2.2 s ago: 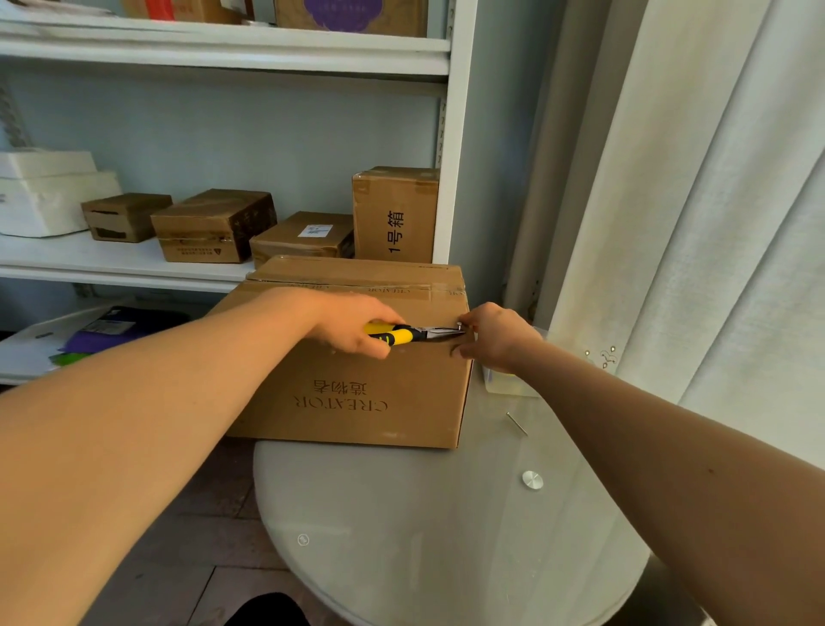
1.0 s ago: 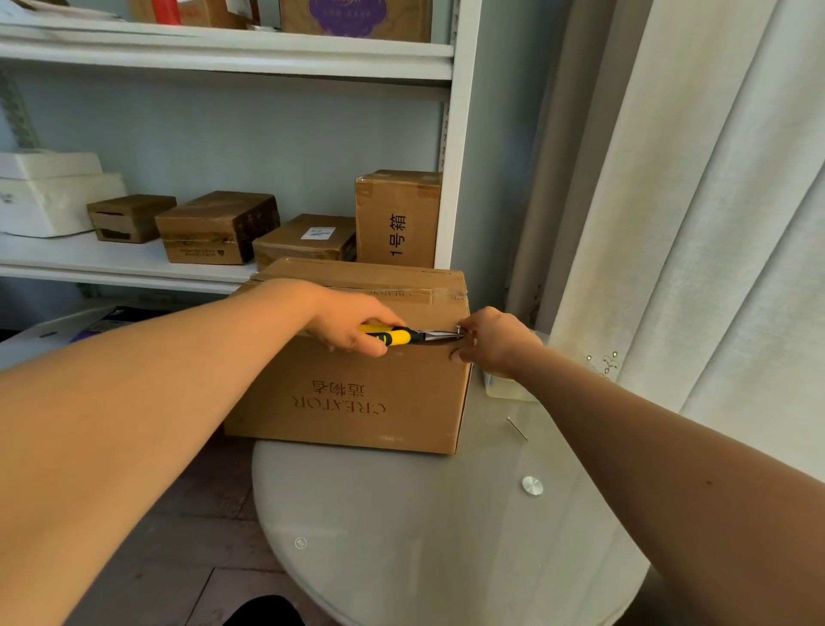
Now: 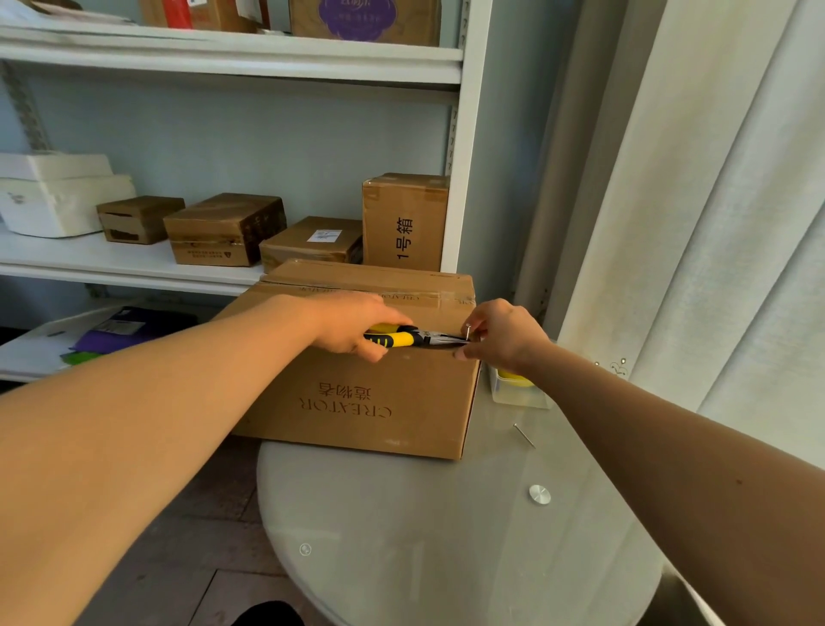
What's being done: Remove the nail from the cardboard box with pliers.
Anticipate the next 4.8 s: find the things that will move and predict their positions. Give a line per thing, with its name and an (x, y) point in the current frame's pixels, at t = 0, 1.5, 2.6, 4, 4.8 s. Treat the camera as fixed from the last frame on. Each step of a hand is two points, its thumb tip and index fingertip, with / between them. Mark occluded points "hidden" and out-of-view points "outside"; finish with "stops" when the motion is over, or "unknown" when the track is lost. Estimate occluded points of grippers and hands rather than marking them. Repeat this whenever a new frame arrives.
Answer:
large brown cardboard box: (361, 368) (358, 367) (358, 367) (358, 351) (363, 349)
yellow and black needle-nose pliers: (416, 338) (418, 337) (427, 318) (490, 298) (491, 302)
silver metal nail: (468, 333) (469, 329) (480, 301) (514, 424) (524, 428)
left hand: (389, 347)/(422, 317) (390, 351)/(425, 315) (405, 340)/(430, 301) (485, 315)/(469, 281) (486, 320)/(474, 288)
right hand: (452, 351)/(463, 327) (456, 341)/(465, 324) (478, 288)/(481, 289) (530, 430)/(533, 418) (531, 365)/(533, 372)

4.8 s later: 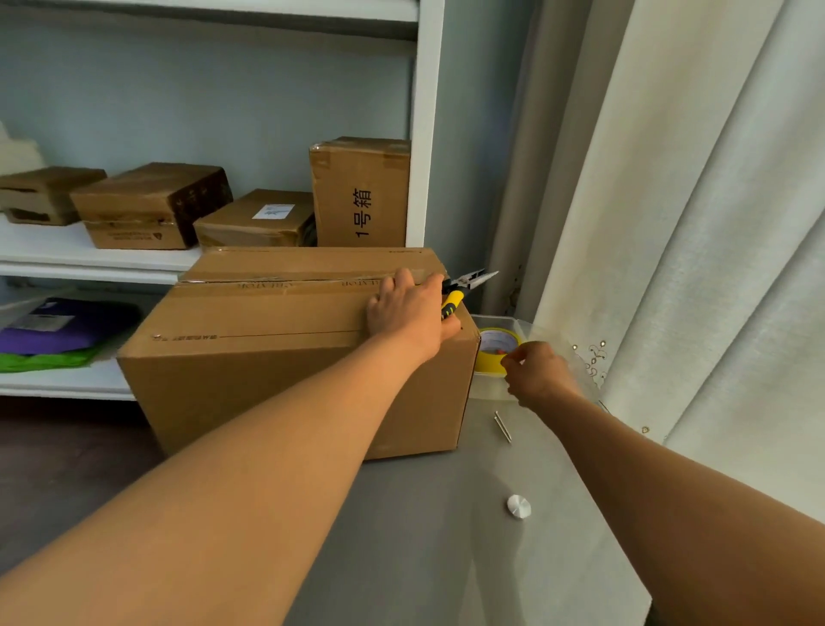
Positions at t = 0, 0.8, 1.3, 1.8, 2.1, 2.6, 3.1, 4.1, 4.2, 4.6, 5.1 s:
large brown cardboard box: (303, 351) (304, 357) (318, 359) (325, 368) (326, 366) (326, 362) (323, 365) (321, 361) (321, 364) (316, 369) (314, 367)
yellow and black needle-nose pliers: (458, 287) (323, 311) (332, 317) (341, 332) (345, 334) (346, 335) (346, 336) (349, 338) (349, 339) (340, 347) (343, 329)
left hand: (452, 309)/(437, 270) (306, 326)/(310, 298) (320, 341)/(332, 294) (307, 370)/(351, 301) (306, 363)/(359, 307) (306, 358)/(359, 309) (309, 362)/(357, 313) (316, 363)/(362, 312) (319, 365)/(359, 314) (324, 378)/(343, 330) (307, 355)/(355, 301)
right hand: (506, 355)/(507, 362) (355, 307)/(422, 280) (384, 314)/(417, 287) (378, 366)/(412, 314) (392, 364)/(418, 306) (398, 360)/(419, 308) (395, 360)/(414, 323) (405, 357)/(413, 319) (403, 357)/(411, 318) (396, 363)/(405, 330) (398, 361)/(405, 324)

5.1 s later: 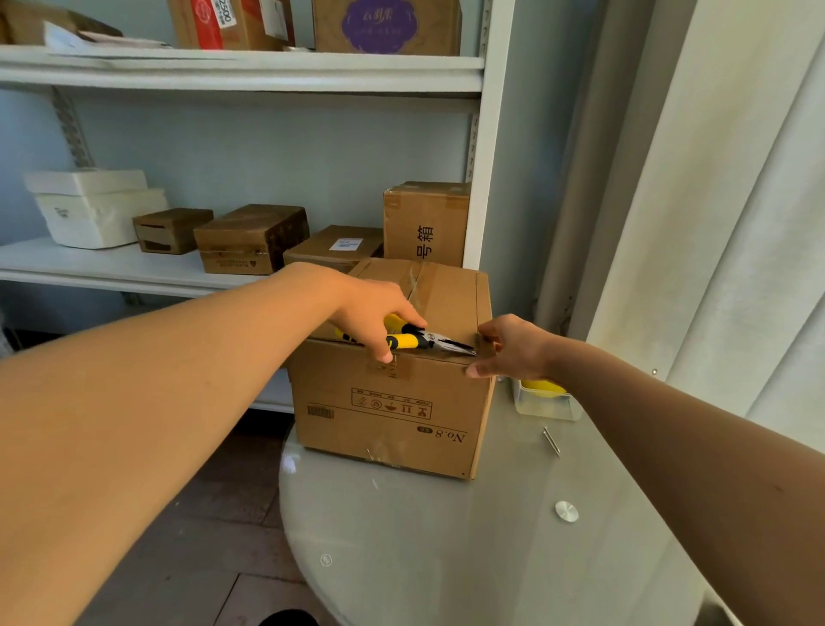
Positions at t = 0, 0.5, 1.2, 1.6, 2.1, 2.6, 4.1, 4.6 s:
yellow and black needle-nose pliers: (421, 338) (424, 346) (429, 346) (428, 344) (428, 342) (431, 346) (435, 350) (431, 335)
left hand: (395, 356)/(431, 317) (403, 357)/(428, 331) (396, 364)/(439, 331) (393, 343)/(420, 327) (385, 335)/(430, 317) (392, 338)/(418, 321) (396, 361)/(410, 335) (388, 333)/(419, 307)
right hand: (463, 369)/(467, 340) (464, 367)/(469, 340) (467, 366)/(470, 340) (466, 368)/(469, 343) (465, 366)/(466, 337) (464, 366)/(467, 322) (462, 368)/(471, 338) (464, 364)/(473, 338)

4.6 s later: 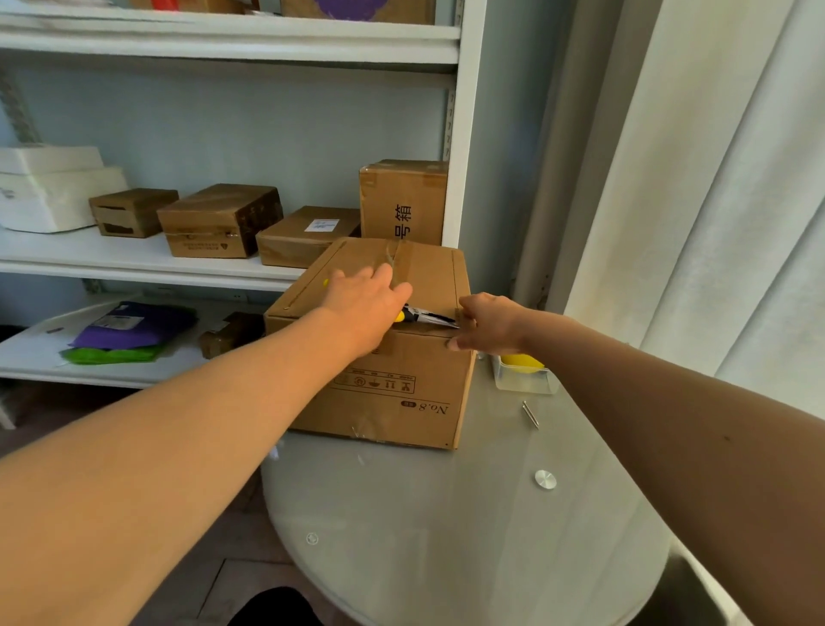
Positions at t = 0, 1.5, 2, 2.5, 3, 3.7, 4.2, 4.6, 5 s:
left hand: (368, 312)/(399, 286) (369, 322)/(389, 299) (368, 312)/(395, 291) (365, 317)/(392, 298) (361, 320)/(391, 298) (402, 348)/(389, 311) (422, 324)/(399, 307) stops

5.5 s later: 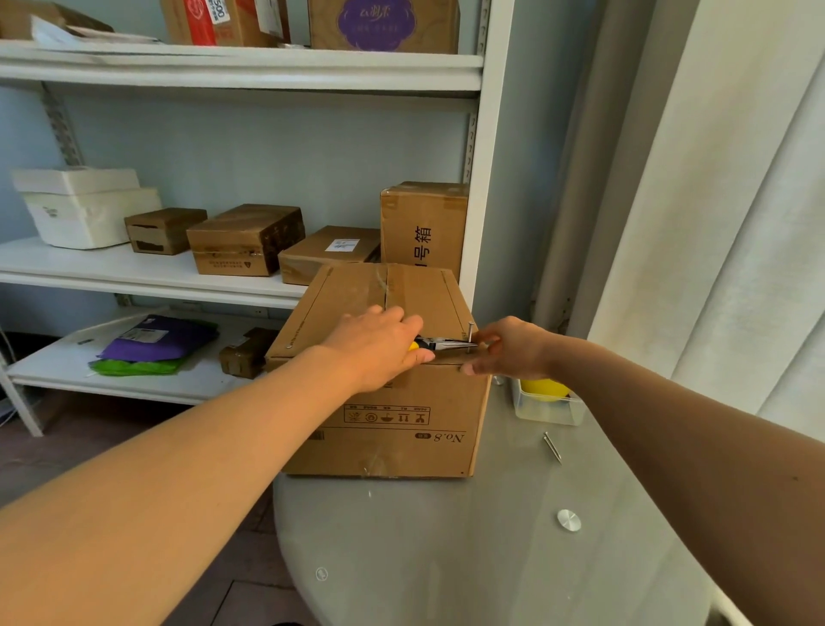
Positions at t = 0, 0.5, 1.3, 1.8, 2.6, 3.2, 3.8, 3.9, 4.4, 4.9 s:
large brown cardboard box: (379, 370) (381, 373) (381, 373) (392, 373) (397, 363) (392, 363) (395, 368) (397, 373) (377, 387) (356, 378)
yellow and black needle-nose pliers: (425, 343) (423, 341) (426, 342) (457, 348) (510, 331) (512, 330) (481, 315) (454, 318) (408, 324) (438, 321)
silver metal nail: (470, 336) (468, 336) (470, 335) (511, 332) (535, 409) (541, 452) stops
left hand: (436, 351)/(417, 333) (436, 346)/(417, 334) (436, 348)/(415, 332) (457, 364)/(438, 328) (521, 331)/(491, 313) (517, 331)/(487, 315) (489, 317)/(457, 295) (462, 316)/(429, 297) (397, 347)/(381, 335) (419, 345)/(419, 319)
right hand: (456, 367)/(463, 347) (470, 333)/(462, 325) (465, 321)/(465, 322) (507, 316)/(509, 324) (528, 416)/(534, 405) (540, 441)/(539, 430) (524, 312)/(539, 354) (504, 309)/(520, 342) (442, 330)/(458, 359) (465, 335)/(476, 337)

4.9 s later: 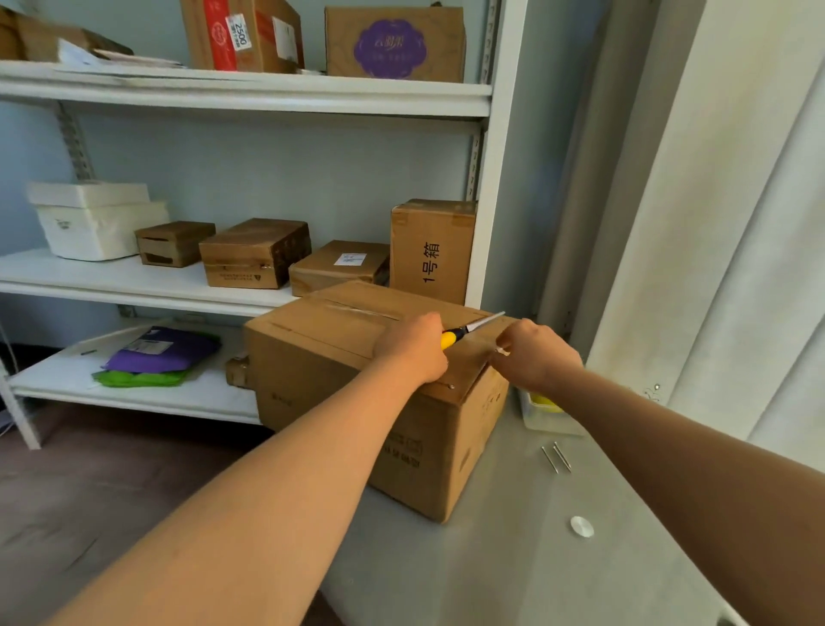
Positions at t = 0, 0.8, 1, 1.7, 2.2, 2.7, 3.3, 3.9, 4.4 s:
large brown cardboard box: (380, 387) (398, 381) (397, 380) stops
yellow and black needle-nose pliers: (458, 333) (449, 362) (456, 361) (474, 353) (470, 353) (472, 348) (470, 350) (475, 351) (478, 352)
left hand: (440, 356)/(439, 331) (461, 387)/(434, 352) (471, 373)/(443, 344) (482, 360)/(466, 338) (480, 360)/(462, 339) (483, 351)/(459, 342) (474, 356)/(456, 337) (479, 357)/(463, 333) (484, 353)/(469, 333)
right hand: (483, 346)/(492, 349) (503, 379)/(507, 346) (511, 367)/(511, 358) (502, 377)/(506, 352) stops

